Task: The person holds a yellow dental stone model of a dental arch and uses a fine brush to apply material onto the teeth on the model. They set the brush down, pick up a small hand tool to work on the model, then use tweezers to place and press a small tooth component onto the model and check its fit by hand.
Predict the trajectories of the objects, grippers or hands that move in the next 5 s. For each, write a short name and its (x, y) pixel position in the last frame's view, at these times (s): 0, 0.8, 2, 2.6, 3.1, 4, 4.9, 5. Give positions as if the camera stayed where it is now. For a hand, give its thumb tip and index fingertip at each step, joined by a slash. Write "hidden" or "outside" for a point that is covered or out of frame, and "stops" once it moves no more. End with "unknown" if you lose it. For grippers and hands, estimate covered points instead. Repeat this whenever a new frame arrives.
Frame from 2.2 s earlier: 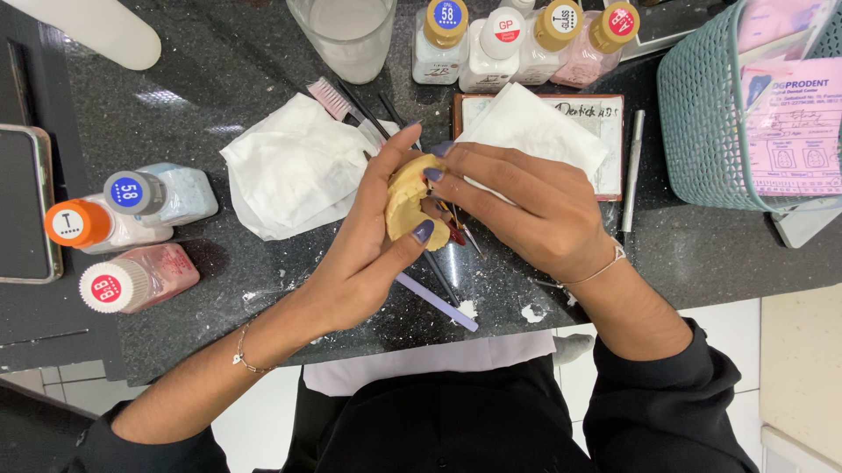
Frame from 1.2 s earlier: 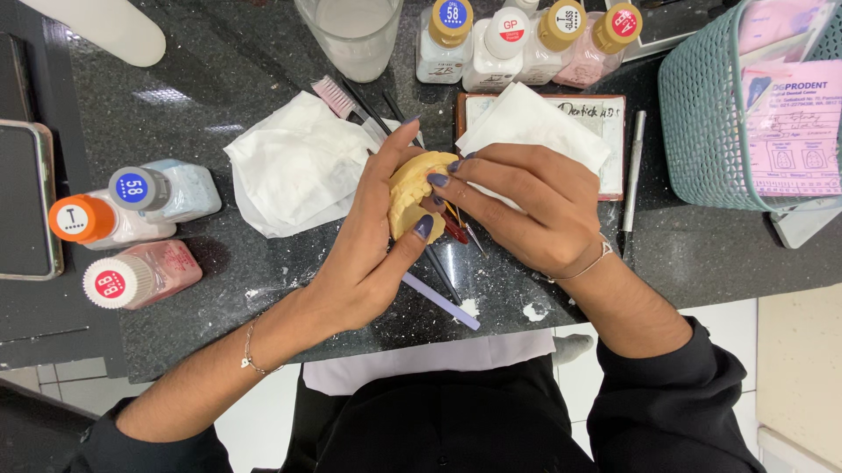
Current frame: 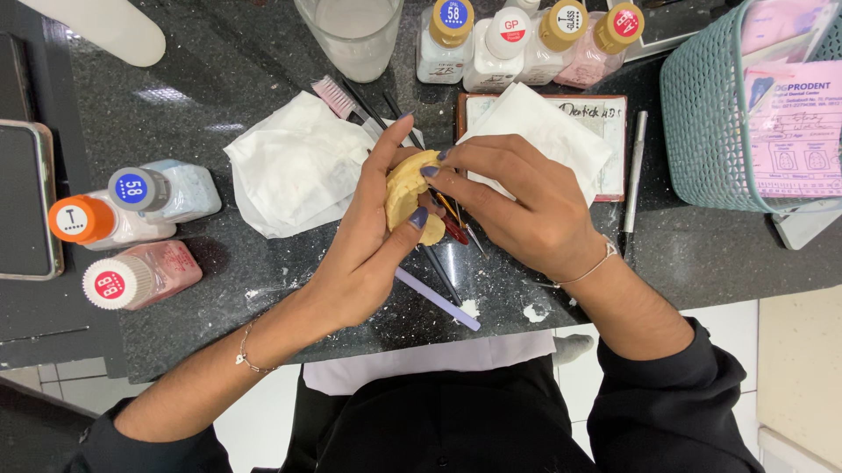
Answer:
yellow dental stone model: (409, 194) (404, 202) (413, 201) (423, 207) stops
left hand: (411, 225)/(402, 123) (397, 212)/(398, 123) (411, 232)/(407, 125) (422, 244)/(419, 148) (423, 248)/(416, 151) (416, 235)/(405, 124) (427, 236)/(407, 128) (428, 237)/(408, 128)
right hand: (454, 195)/(438, 171) (437, 192)/(425, 168) (457, 205)/(448, 177) (450, 218)/(457, 197) (449, 214)/(460, 197) (459, 205)/(447, 187) (463, 215)/(452, 195) (457, 210)/(449, 193)

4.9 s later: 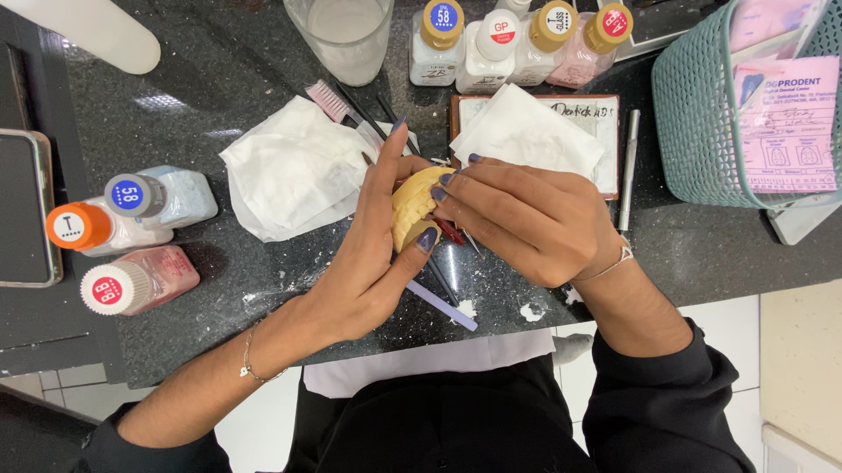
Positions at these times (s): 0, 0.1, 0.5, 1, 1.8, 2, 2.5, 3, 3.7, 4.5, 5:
yellow dental stone model: (414, 205) (416, 208) (411, 207) (410, 207) (412, 217) (412, 220) (411, 227) (411, 224) (411, 215) (417, 206) (417, 204)
left hand: (423, 238)/(401, 130) (425, 239)/(402, 131) (416, 237)/(395, 123) (416, 237)/(398, 128) (398, 210)/(409, 140) (397, 207)/(411, 141) (396, 208)/(417, 153) (399, 211)/(416, 144) (409, 226)/(412, 136) (420, 239)/(406, 140) (417, 239)/(405, 140)
right hand: (459, 216)/(447, 196) (453, 211)/(444, 195) (465, 202)/(450, 181) (448, 205)/(449, 180) (465, 198)/(434, 176) (465, 219)/(434, 185) (456, 216)/(441, 187) (456, 216)/(436, 185) (448, 199)/(441, 179) (450, 194)/(451, 178) (474, 200)/(457, 186)

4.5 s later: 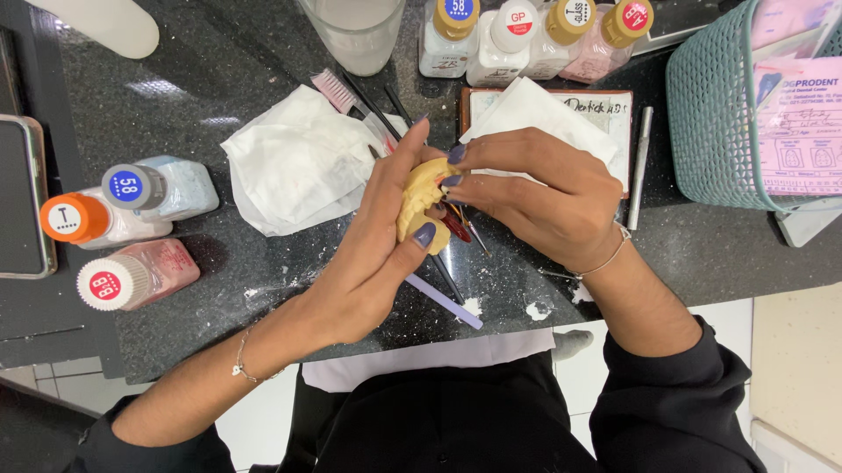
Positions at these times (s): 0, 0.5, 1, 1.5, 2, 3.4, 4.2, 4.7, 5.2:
yellow dental stone model: (422, 201) (423, 199) (413, 198) (413, 197) (416, 199) (393, 188) (396, 181) (404, 183) (408, 188)
small tooth component: (443, 189) hidden hidden hidden hidden hidden (438, 142) (445, 149) (432, 168)
left hand: (425, 234)/(413, 133) (421, 234)/(412, 133) (407, 235)/(405, 129) (410, 231)/(408, 123) (419, 230)/(409, 125) (393, 202)/(404, 142) (390, 194)/(405, 131) (394, 188)/(415, 134) (398, 190)/(414, 130)
right hand: (456, 189)/(458, 173) (480, 196)/(464, 181) (481, 204)/(458, 179) (471, 202)/(452, 172) (471, 209)/(447, 179) (466, 284)/(461, 264) (454, 154)/(449, 132) (470, 160)/(459, 138) (442, 175)/(441, 154)

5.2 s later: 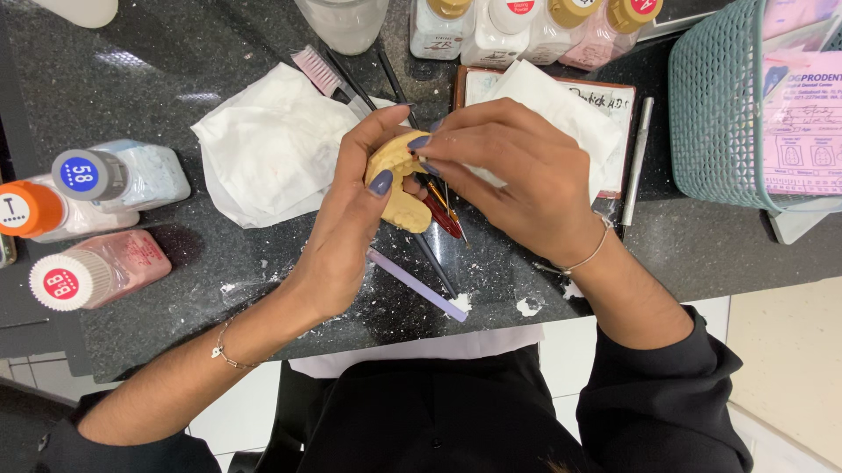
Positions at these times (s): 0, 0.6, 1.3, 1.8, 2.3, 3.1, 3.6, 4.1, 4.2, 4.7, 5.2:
yellow dental stone model: (396, 177) (402, 188) (391, 188) (393, 203) (405, 217) (396, 205) (393, 201) (392, 208) (395, 210) (392, 197) (381, 194)
small tooth component: (421, 156) hidden hidden hidden hidden hidden (414, 166) (414, 201) (417, 207) (416, 182) (402, 169)
left hand: (385, 179)/(403, 114) (399, 197)/(408, 118) (404, 203)/(402, 126) (407, 233)/(397, 166) (410, 254)/(408, 175) (398, 235)/(390, 131) (386, 207)/(395, 122) (409, 219)/(411, 158) (410, 225)/(410, 169) (384, 203)/(397, 135) (368, 143)/(401, 129)
right hand: (432, 164)/(431, 142) (449, 190)/(431, 165) (437, 182)/(418, 152) (452, 207)/(433, 174) (441, 213)/(432, 187) (441, 199)/(427, 177) (434, 192)/(428, 163) (480, 174)/(459, 154) (479, 178)/(454, 155) (440, 202)/(448, 167) (448, 174)/(439, 145)

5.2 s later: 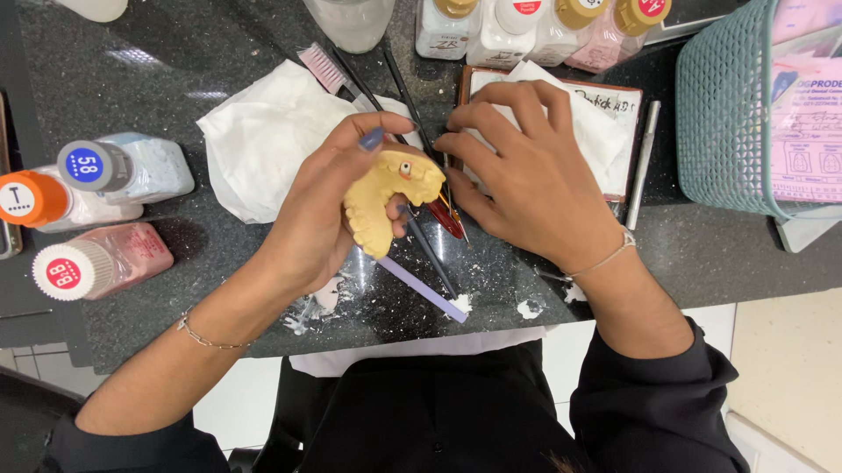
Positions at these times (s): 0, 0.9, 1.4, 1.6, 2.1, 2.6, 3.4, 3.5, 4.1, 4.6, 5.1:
yellow dental stone model: (384, 193) (407, 219) (413, 169) (410, 171) (413, 197) (418, 203) (420, 202) (424, 203) (419, 181) stops
small tooth component: (405, 168) (435, 221) (442, 138) (436, 135) (436, 158) (439, 165) (437, 162) (441, 164) (444, 152) (450, 162) (449, 159)
small metal hand tool: hidden hidden hidden hidden hidden hidden hidden hidden (560, 143) (499, 175) (473, 171)
left hand: (372, 142)/(405, 128) (421, 241)/(438, 164) (427, 254)/(428, 115) (429, 243)/(423, 121) (432, 279)/(423, 154) (438, 282)/(426, 157) (443, 286)/(422, 148) (443, 286)/(431, 153) (451, 254)/(439, 139) (449, 253)/(443, 147) (447, 248)/(443, 145)
right hand: (452, 174)/(443, 145) (439, 194)/(438, 150) (435, 189)/(445, 134) (436, 194)/(435, 158) (446, 210)/(465, 197) (463, 232)/(451, 206) (473, 240)/(453, 207) (470, 241)/(444, 200) (553, 164)/(558, 127) (510, 183)/(538, 165) (479, 182)/(499, 168)

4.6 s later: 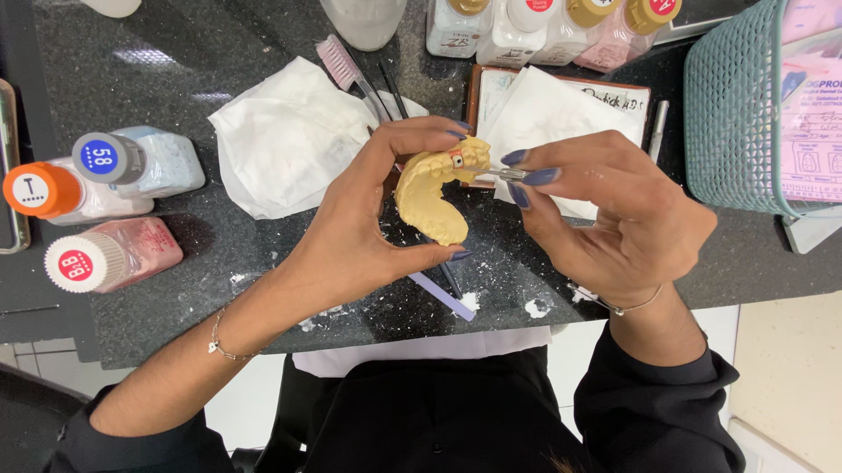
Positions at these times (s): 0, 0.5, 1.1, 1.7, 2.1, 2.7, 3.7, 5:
yellow dental stone model: (430, 187) (428, 185) (419, 165) (415, 173) (406, 163) (410, 160) (350, 123) (432, 161)
small tooth component: (458, 160) (457, 158) (441, 151) (435, 154) hidden hidden hidden hidden
small metal hand tool: (507, 173) (482, 170) (473, 183) (481, 185) (473, 154) (457, 144) (450, 182) hidden
left hand: (456, 252)/(451, 145) (453, 246)/(452, 143) (439, 212)/(427, 115) (432, 206)/(433, 139) (429, 197)/(421, 131) (444, 223)/(424, 107) (311, 124)/(329, 67) (411, 164)/(400, 77)
right hand: (519, 181)/(548, 163) (488, 180)/(509, 166) (487, 209)/(502, 207) (475, 203)/(517, 194) (467, 172)/(499, 159) (477, 157)/(484, 143) (445, 127)/(422, 82) (462, 139)/(473, 113)

